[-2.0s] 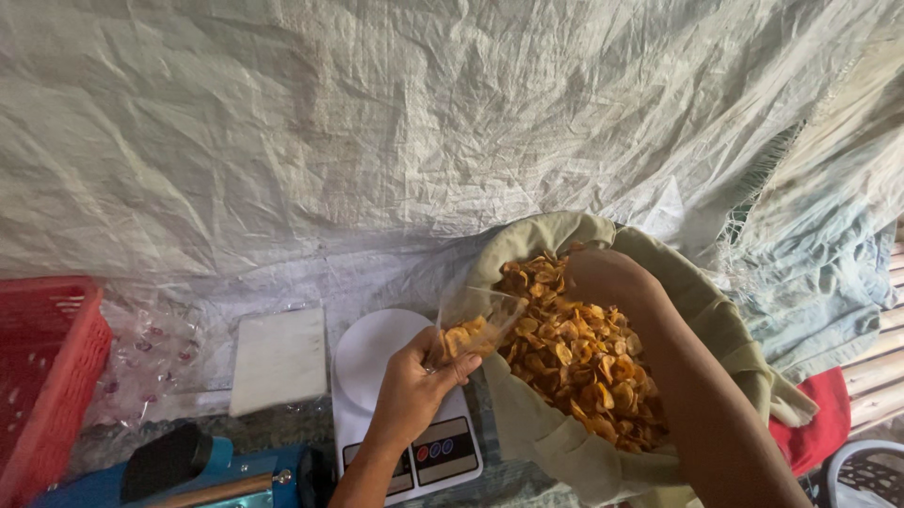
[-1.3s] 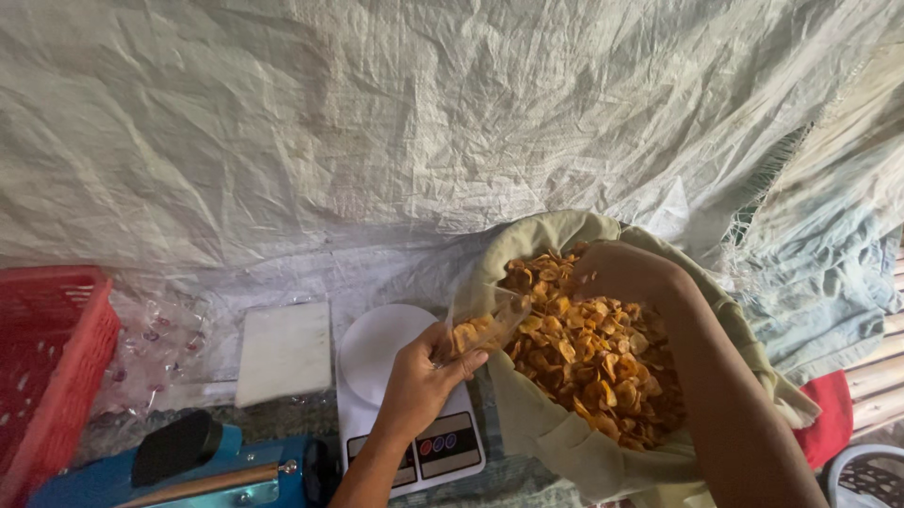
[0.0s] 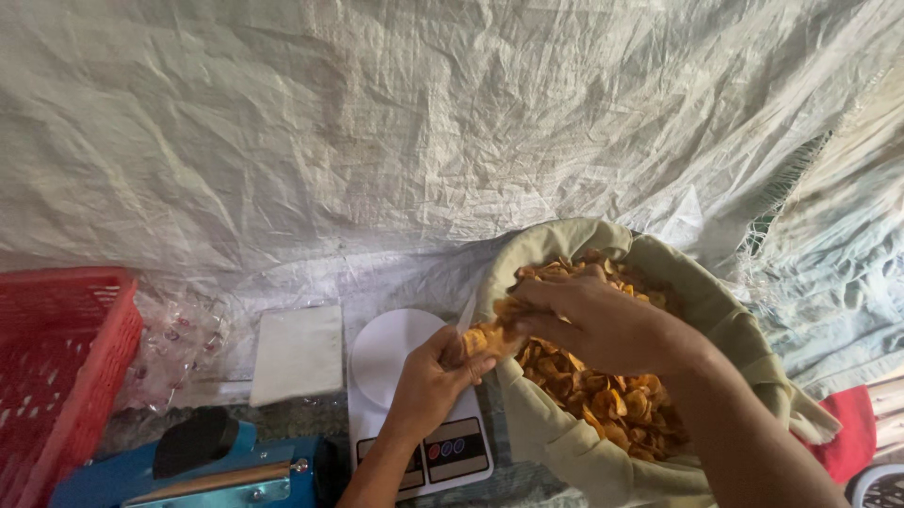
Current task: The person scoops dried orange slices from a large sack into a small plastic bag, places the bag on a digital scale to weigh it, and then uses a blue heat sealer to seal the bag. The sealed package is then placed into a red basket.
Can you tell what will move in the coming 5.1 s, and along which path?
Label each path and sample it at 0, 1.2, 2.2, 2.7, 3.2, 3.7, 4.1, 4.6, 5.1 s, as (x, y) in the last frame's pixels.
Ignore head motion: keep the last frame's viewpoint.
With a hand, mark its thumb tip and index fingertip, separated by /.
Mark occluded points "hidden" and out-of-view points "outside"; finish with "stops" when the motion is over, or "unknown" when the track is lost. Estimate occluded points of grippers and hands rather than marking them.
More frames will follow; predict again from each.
left hand: (493, 358)/(460, 368) (496, 371)/(494, 340) (493, 369)/(484, 332) (493, 364)/(483, 332) (497, 367)/(488, 329) (491, 367)/(477, 346) (486, 360)/(478, 336) stops
right hand: (521, 320)/(508, 312) (517, 310)/(507, 315) (584, 288)/(584, 262) (563, 299)/(566, 292) (539, 308)/(536, 300) (523, 297)/(499, 293) (555, 276)/(549, 266) (540, 273)/(543, 274) (509, 315)/(503, 314)

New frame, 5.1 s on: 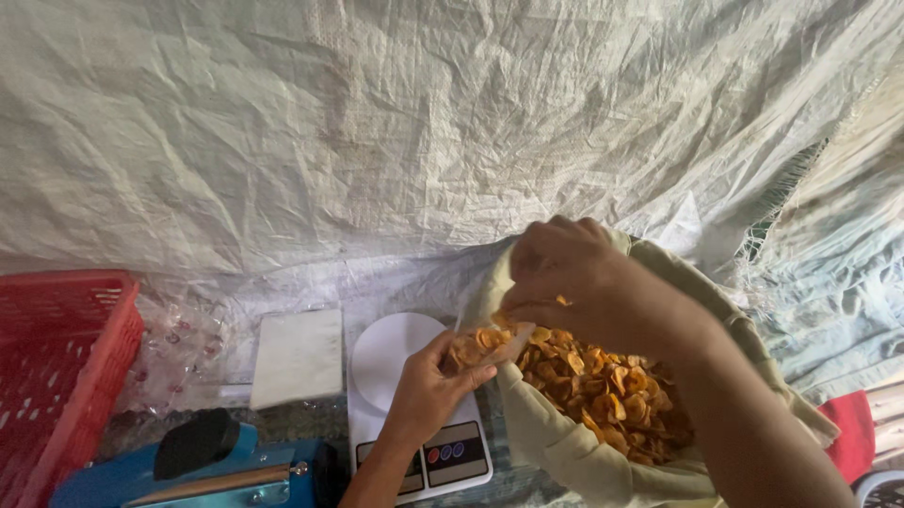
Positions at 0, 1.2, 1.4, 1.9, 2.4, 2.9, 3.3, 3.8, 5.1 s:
small clear plastic bag of chips: (484, 341) (403, 341) (443, 373) (431, 370) (424, 376) (422, 377) (429, 381) (454, 410) (418, 365)
left hand: (495, 370)/(482, 338) (438, 400)/(421, 342) (436, 404)/(429, 364) (423, 375)/(416, 364) (424, 373)/(412, 364) (419, 370)/(409, 361) (426, 370)/(417, 363) (444, 415)/(440, 381) (386, 405)/(398, 384)
right hand: (514, 317)/(508, 316) (421, 324)/(410, 313) (449, 336)/(437, 325) (474, 495)/(447, 465) (476, 498)/(442, 459) (514, 483)/(483, 458) (534, 476)/(509, 455) (466, 383)/(458, 367) (455, 395)/(430, 380)

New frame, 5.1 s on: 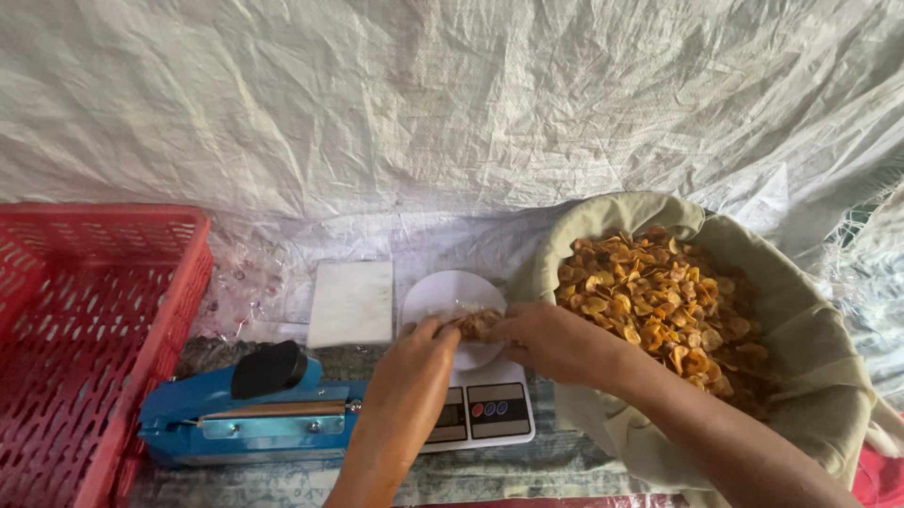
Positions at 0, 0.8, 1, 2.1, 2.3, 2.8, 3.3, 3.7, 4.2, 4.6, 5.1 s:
small clear plastic bag of chips: (470, 325) (471, 317) (472, 318) (476, 309) (470, 309) (468, 309) (465, 316) (449, 314) (464, 321) stops
left hand: (438, 358)/(450, 340) (456, 343)/(461, 310) (461, 313)/(455, 291) (464, 326)/(463, 304) (459, 334)/(459, 311) (456, 331)/(456, 308) (440, 349)/(439, 321) (432, 346)/(435, 327) (447, 350)/(442, 329) stops
right hand: (504, 357)/(480, 340) (548, 364)/(532, 342) (554, 348)/(551, 333) (601, 280)/(581, 266) (601, 284)/(599, 276) (586, 292)/(573, 283) (524, 376)/(514, 365) (478, 350)/(458, 334) (589, 348)/(588, 323) (578, 356)/(577, 334) (508, 375)/(503, 360)

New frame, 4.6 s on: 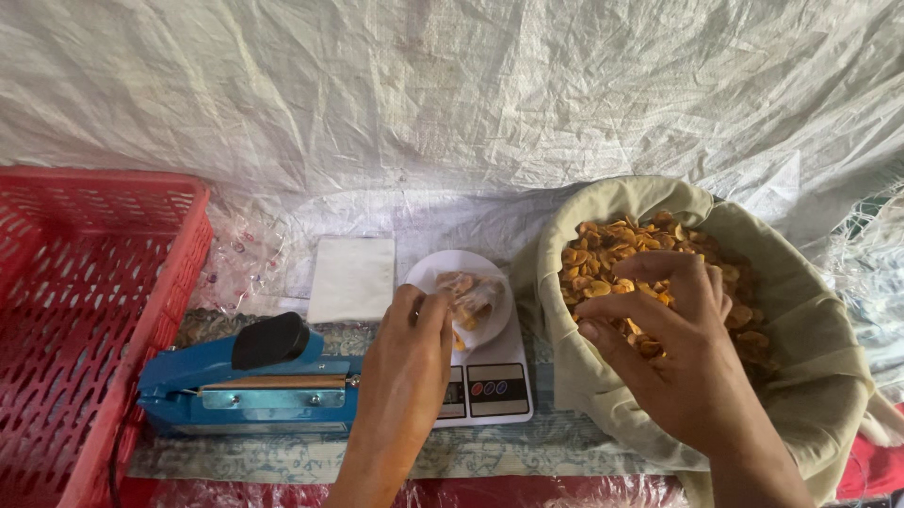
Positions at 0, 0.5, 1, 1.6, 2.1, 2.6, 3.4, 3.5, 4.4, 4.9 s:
small clear plastic bag of chips: (468, 299) (465, 299) (458, 296) (459, 293) (468, 301) (465, 299) (466, 300) (467, 299) (473, 298) (493, 346)
left hand: (450, 322)/(444, 299) (452, 324)/(446, 303) (446, 328)/(447, 300) (451, 326)/(447, 304) (451, 332)/(449, 306) (453, 331)/(451, 307) (450, 333)/(447, 311) (449, 335)/(446, 310) (445, 341)/(447, 331) (475, 324)/(469, 308)
right hand: (590, 334)/(590, 312) (514, 352)/(509, 337) (464, 337)/(472, 324) (473, 332)/(463, 306) (480, 351)/(484, 330) (479, 344)/(482, 320) (679, 334)/(696, 321) (681, 343)/(701, 331) (517, 328)/(501, 319) (534, 329)/(536, 311)

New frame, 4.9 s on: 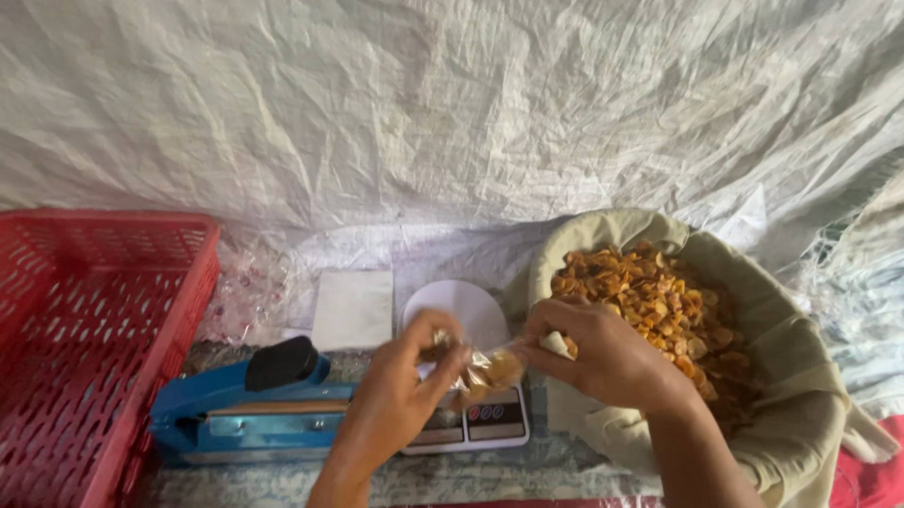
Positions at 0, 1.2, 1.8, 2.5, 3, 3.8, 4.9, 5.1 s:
small clear plastic bag of chips: (486, 371) (491, 387) (498, 385) (497, 420) (475, 431) (344, 401) (277, 421) (275, 422)
left hand: (469, 350)/(463, 337) (463, 370)/(471, 373) (469, 384)/(459, 346) (474, 378)/(484, 377) (396, 425)/(348, 377) (336, 450)/(293, 414) (295, 435)/(224, 420) (295, 438)/(218, 427)
right hand: (524, 354)/(525, 337) (529, 376)/(513, 363) (540, 358)/(523, 360) (541, 344)/(482, 352) (470, 388)/(427, 379) (323, 365)/(310, 337) (275, 389)/(241, 355) (274, 395)/(238, 346)

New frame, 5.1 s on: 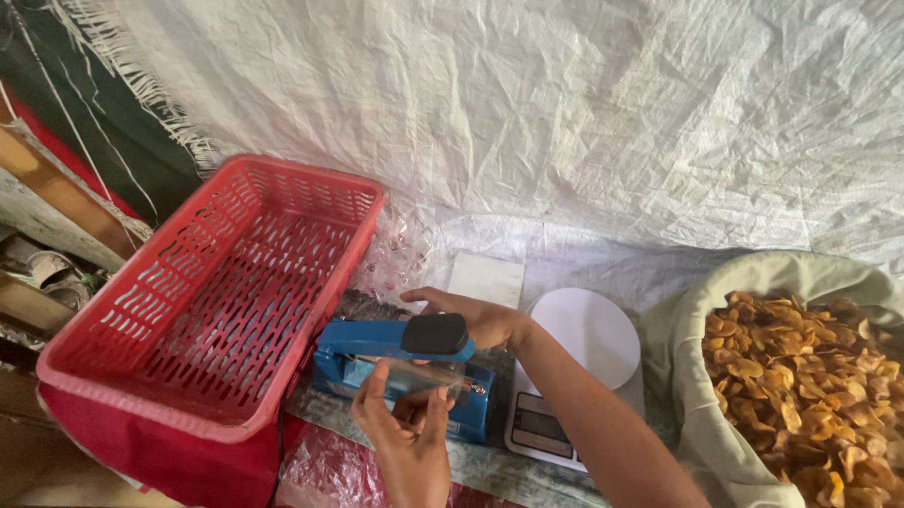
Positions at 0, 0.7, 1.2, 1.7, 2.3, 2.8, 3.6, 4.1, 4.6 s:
small clear plastic bag of chips: (424, 375) (430, 380) (423, 380) (417, 383) (410, 388) (412, 382) (414, 382) (407, 386) (404, 396)
blue heat sealer with black-handled lever: (400, 361) (400, 361) (400, 361) (400, 361) (388, 371) (396, 366) (396, 366) (396, 366) (384, 379)
left hand: (441, 396)/(383, 364) (421, 378)/(405, 366) (423, 388)/(382, 360) (428, 393)/(380, 363) (426, 404)/(374, 368) (417, 405)/(371, 371) (414, 393)/(375, 364) (411, 399)/(364, 367) (413, 403)/(363, 371)
right hand: (427, 351)/(401, 298) (426, 352)/(397, 299) (430, 367)/(395, 294) (432, 265)/(412, 254) (399, 363)/(366, 336) (461, 286)/(441, 274) (433, 359)/(416, 315) (444, 319)/(423, 281) (394, 362)/(364, 341)

